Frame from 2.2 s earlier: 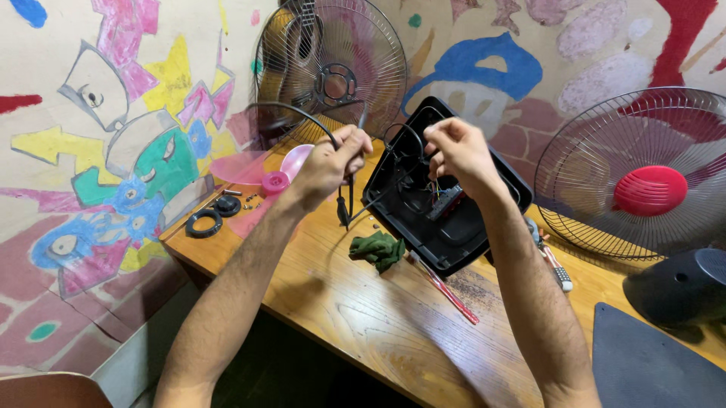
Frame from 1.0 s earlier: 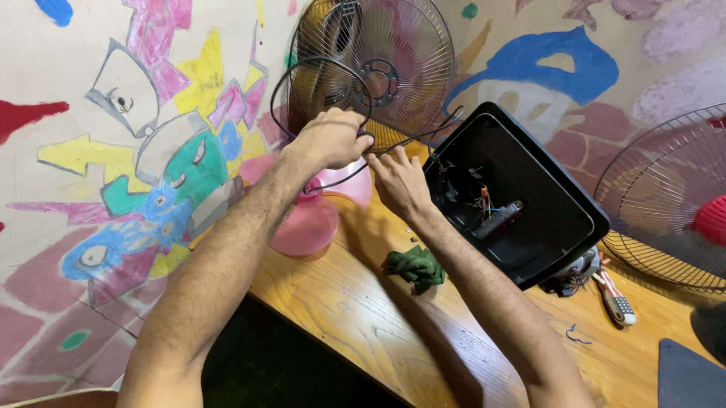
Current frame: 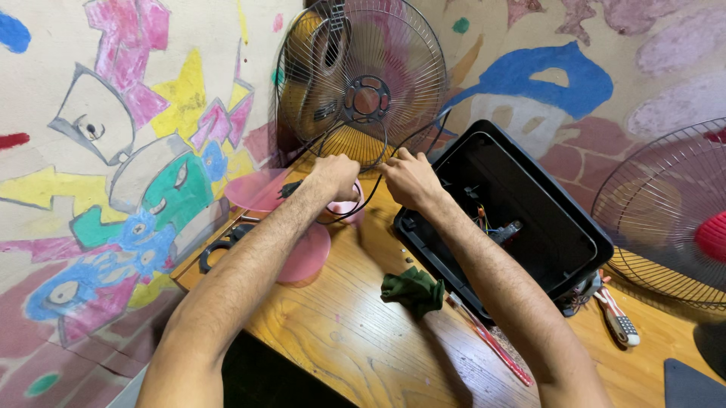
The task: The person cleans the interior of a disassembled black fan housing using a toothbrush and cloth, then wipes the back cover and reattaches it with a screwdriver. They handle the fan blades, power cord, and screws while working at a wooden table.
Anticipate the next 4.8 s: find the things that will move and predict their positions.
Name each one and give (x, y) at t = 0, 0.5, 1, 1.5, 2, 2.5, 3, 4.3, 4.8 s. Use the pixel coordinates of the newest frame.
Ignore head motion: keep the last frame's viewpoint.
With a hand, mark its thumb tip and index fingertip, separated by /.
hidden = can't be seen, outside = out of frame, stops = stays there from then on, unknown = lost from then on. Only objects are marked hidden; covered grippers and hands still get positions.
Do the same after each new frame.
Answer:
black power cord with plug: (354, 195) (354, 197) (355, 196) (348, 190) (341, 191) stops
green cloth: (413, 290) (413, 290) (413, 290) (413, 290) (413, 290) (413, 290) (413, 290) (394, 266) (425, 166)
left hand: (355, 201)/(347, 180) (355, 202)/(351, 171) (355, 202)/(356, 169) (409, 201)/(402, 182) (412, 204)/(404, 178) (417, 208)/(399, 174) (420, 215)/(402, 169) (396, 192)/(410, 171) (391, 184)/(405, 174)
right hand: (390, 180)/(384, 171) (394, 192)/(394, 184) (401, 199)/(400, 194) (449, 174)/(453, 173) (415, 142)/(412, 132) (415, 145)/(414, 138) (420, 157)/(425, 151) (401, 265)/(389, 252) (412, 187)/(405, 172)

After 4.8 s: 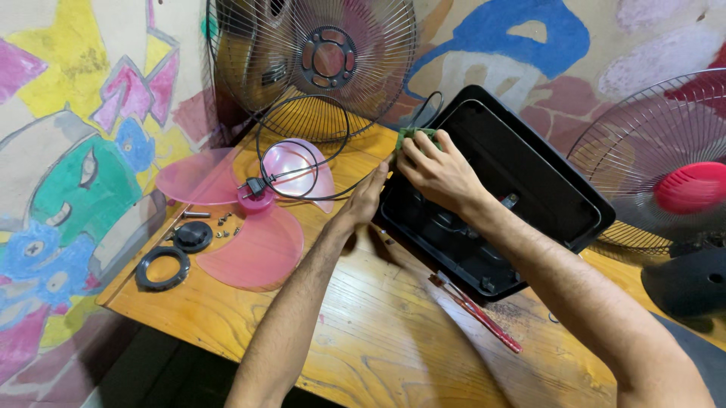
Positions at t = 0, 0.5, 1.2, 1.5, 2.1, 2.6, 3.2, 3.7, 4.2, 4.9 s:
green cloth: (413, 141) (439, 129) (496, 112) (525, 147) (468, 148) (406, 182) (399, 226) (401, 200) (405, 208) (422, 215)
black fan base housing: (492, 195) (498, 201) (499, 202) (496, 204) (496, 202) (500, 202) (501, 197) (504, 188) stops
left hand: (383, 164)/(392, 151) (400, 195)/(408, 147) (406, 196)/(412, 150) (405, 196)/(412, 149) (404, 198)/(411, 152) (395, 187)/(409, 151) (386, 193)/(404, 151) (387, 185)/(401, 156) (396, 192)/(399, 157) (396, 194)/(401, 167)
right hand: (412, 169)/(404, 152) (436, 155)/(427, 140) (518, 133)/(505, 108) (544, 159)/(541, 142) (472, 164)/(473, 157) (418, 213)/(414, 200) (406, 236)/(402, 220) (389, 223)/(388, 211) (396, 236)/(390, 222) (432, 231)/(421, 217)

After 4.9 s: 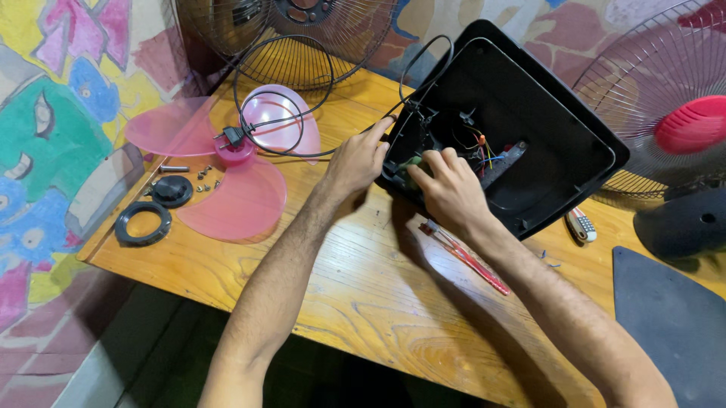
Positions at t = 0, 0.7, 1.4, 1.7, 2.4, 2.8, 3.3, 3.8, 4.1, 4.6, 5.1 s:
green cloth: (415, 168) (410, 173) (387, 172) (415, 178) (502, 196) (477, 219) (459, 219) (558, 185) (530, 209) (473, 224) (468, 226)
left hand: (386, 144)/(391, 115) (385, 145)/(390, 116) (384, 145)/(391, 117) (388, 148)/(389, 130) (414, 155)/(414, 153) (451, 199)/(449, 195) (442, 216)/(439, 214) stops
right hand: (425, 182)/(413, 167) (414, 183)/(410, 175) (399, 178)/(388, 169) (423, 196)/(415, 178) (514, 213)/(509, 192) (484, 233)/(477, 213) (470, 232)/(474, 223) (552, 204)/(553, 189) (518, 225)/(521, 212) (474, 235)/(476, 221) (484, 229)/(476, 216)

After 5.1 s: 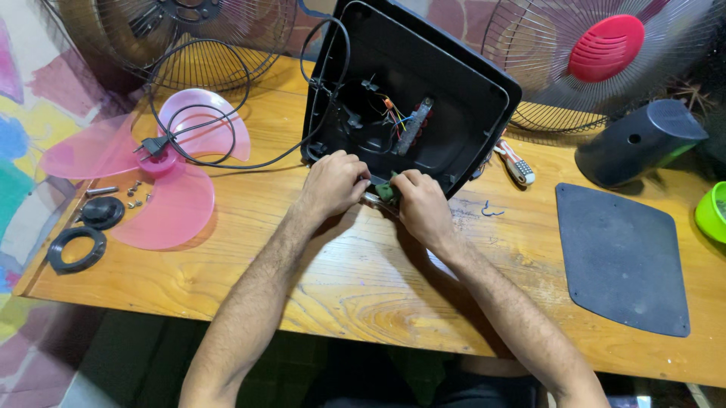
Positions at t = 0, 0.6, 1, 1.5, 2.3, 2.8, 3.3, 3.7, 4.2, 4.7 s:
green cloth: (387, 192) (391, 194) (485, 207) (581, 222) (645, 208) (642, 216) (630, 211) (683, 180) (712, 139) outside
flat black cover plate: (622, 258) (622, 258) (622, 258) (622, 258) (622, 258) (622, 258) (627, 258) (662, 241) (709, 236) (687, 172)
black fan base housing: (408, 100) (399, 98) (383, 110) stops
left hand: (366, 182)/(361, 181) (357, 170)/(355, 167) (446, 220)/(442, 214) (556, 240)/(564, 211) (545, 244)/(556, 184) (551, 240)/(576, 182) (583, 225)/(614, 162) (622, 161)/(623, 142) (628, 133)/(640, 129) (573, 97)/(587, 88)
right hand: (403, 191)/(391, 180) (403, 196)/(395, 183) (496, 210)/(488, 194) (588, 234)/(585, 215) (639, 220)/(642, 205) (632, 232)/(639, 215) (616, 231)/(627, 212) (654, 202)/(676, 178) (666, 164)/(705, 133) outside

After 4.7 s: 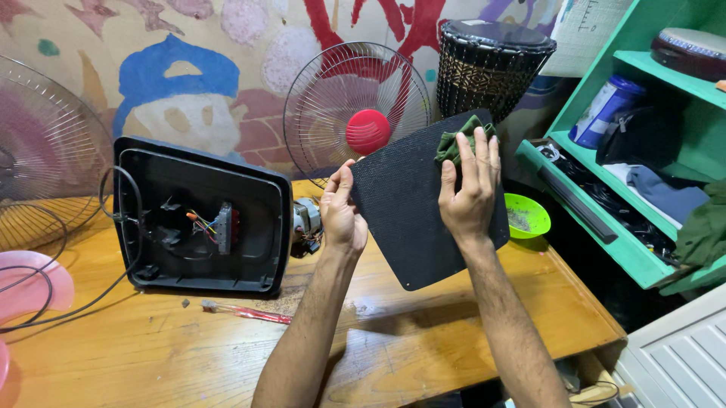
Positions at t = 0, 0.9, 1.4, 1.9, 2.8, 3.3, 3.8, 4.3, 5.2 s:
green cloth: (461, 139) (437, 165) (446, 133) (487, 148) (518, 164) (417, 210) (381, 194) (365, 142) (413, 130)
flat black cover plate: (425, 202) (373, 146) (394, 169) (417, 196) (443, 168) (371, 169) (378, 157) (396, 155) (348, 141)
left hand: (342, 172)/(351, 163) (276, 161)/(284, 152) (312, 157)/(319, 150) (336, 155)/(339, 148) (422, 184)/(390, 152) (346, 156)/(361, 147) (339, 161)/(346, 136) (365, 169)/(369, 135) (300, 169)/(310, 126)
right hand: (446, 162)/(459, 136) (434, 184)/(437, 164) (447, 147)/(457, 127) (480, 142)/(492, 136) (497, 152)/(511, 155) (402, 201)/(414, 195) (378, 205)/(373, 173) (369, 153)/(368, 118) (417, 137)/(425, 123)

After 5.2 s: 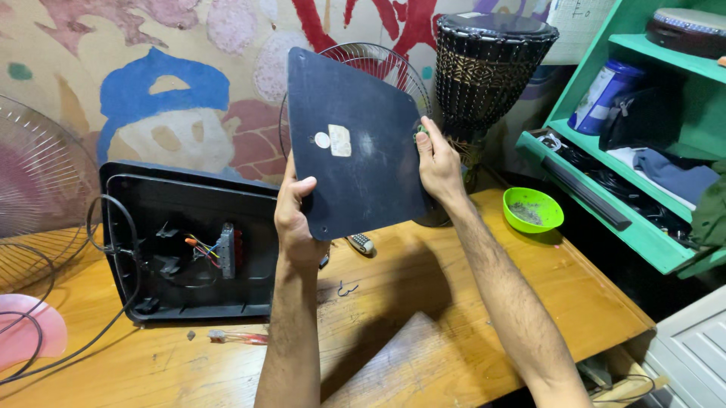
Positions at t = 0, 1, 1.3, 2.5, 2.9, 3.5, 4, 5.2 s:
black power cord with plug: (36, 312) (36, 312) (36, 312) (36, 312) (43, 312) (27, 323) stops
green cloth: (419, 129) (425, 261) stops
flat black cover plate: (357, 147) (357, 148) (365, 145) (266, 196) (251, 205) (230, 230) stops
left hand: (306, 182)/(311, 133) (313, 182)/(308, 132) (311, 190)/(311, 138) (167, 254)/(154, 255) (123, 256)/(114, 252) (126, 267)/(125, 261) (136, 269)/(132, 265) (138, 270)/(128, 262)
right hand: (421, 136)/(426, 119) (428, 206)/(421, 197) (447, 169)/(444, 154) (340, 219)/(345, 203) (325, 229)/(331, 215) (299, 251)/(307, 234) (294, 258)/(299, 243) (293, 262)/(310, 226)

